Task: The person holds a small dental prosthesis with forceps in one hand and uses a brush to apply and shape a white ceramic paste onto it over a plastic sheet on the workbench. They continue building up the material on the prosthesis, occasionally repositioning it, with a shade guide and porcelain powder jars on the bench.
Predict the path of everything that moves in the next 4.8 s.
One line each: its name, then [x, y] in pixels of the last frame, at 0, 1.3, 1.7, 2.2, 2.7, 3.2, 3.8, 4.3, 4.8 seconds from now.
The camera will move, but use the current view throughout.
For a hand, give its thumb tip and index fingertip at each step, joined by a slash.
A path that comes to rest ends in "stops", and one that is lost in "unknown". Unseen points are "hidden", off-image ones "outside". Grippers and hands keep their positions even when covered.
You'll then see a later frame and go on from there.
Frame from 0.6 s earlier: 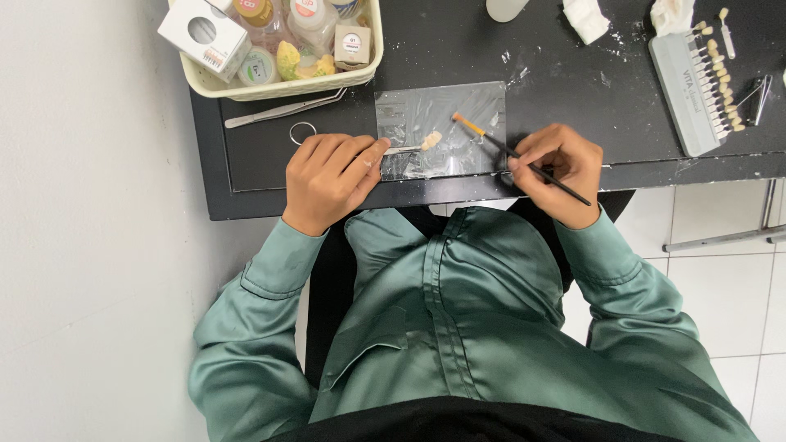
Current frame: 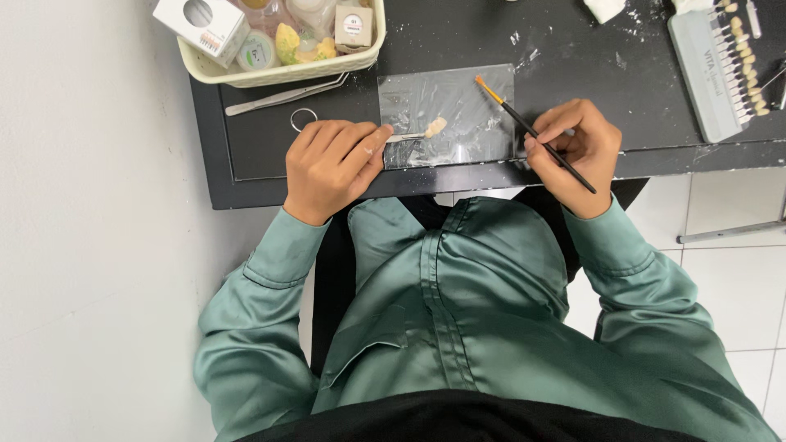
black brush with gold ferrule: [532, 131] [559, 166] [555, 172] [557, 181] [554, 164] [551, 163] [538, 175] [540, 165] [538, 162]
right hand: [528, 141]/[545, 135] [551, 159]/[572, 166] [545, 166]/[567, 171] [545, 169]/[571, 178] [544, 161]/[566, 170] [538, 159]/[559, 168] [530, 164]/[551, 173] [529, 153]/[552, 164] [525, 155]/[549, 161]

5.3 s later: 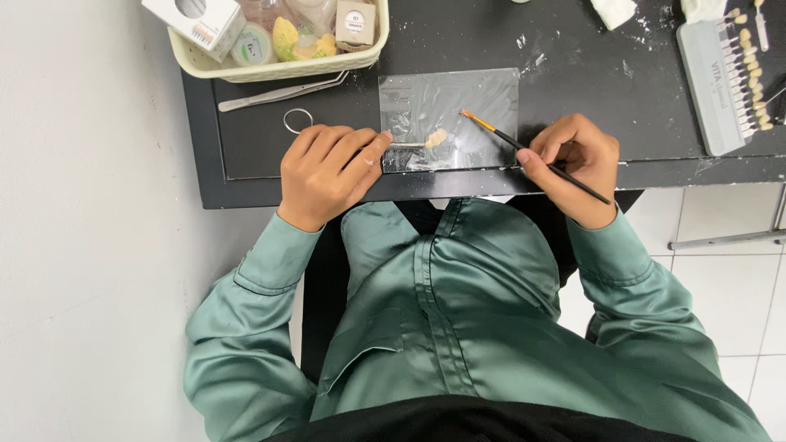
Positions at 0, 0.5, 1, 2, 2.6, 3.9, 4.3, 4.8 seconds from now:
black brush with gold ferrule: [534, 156] [534, 155] [531, 169] [540, 122] [525, 137] [508, 170] [521, 171] [531, 150]
right hand: [523, 156]/[549, 157] [525, 154]/[551, 157] [524, 161]/[549, 164] [537, 124]/[564, 122] [524, 139]/[546, 137] [510, 170]/[523, 170] [528, 166]/[543, 165] [542, 154]/[562, 151]

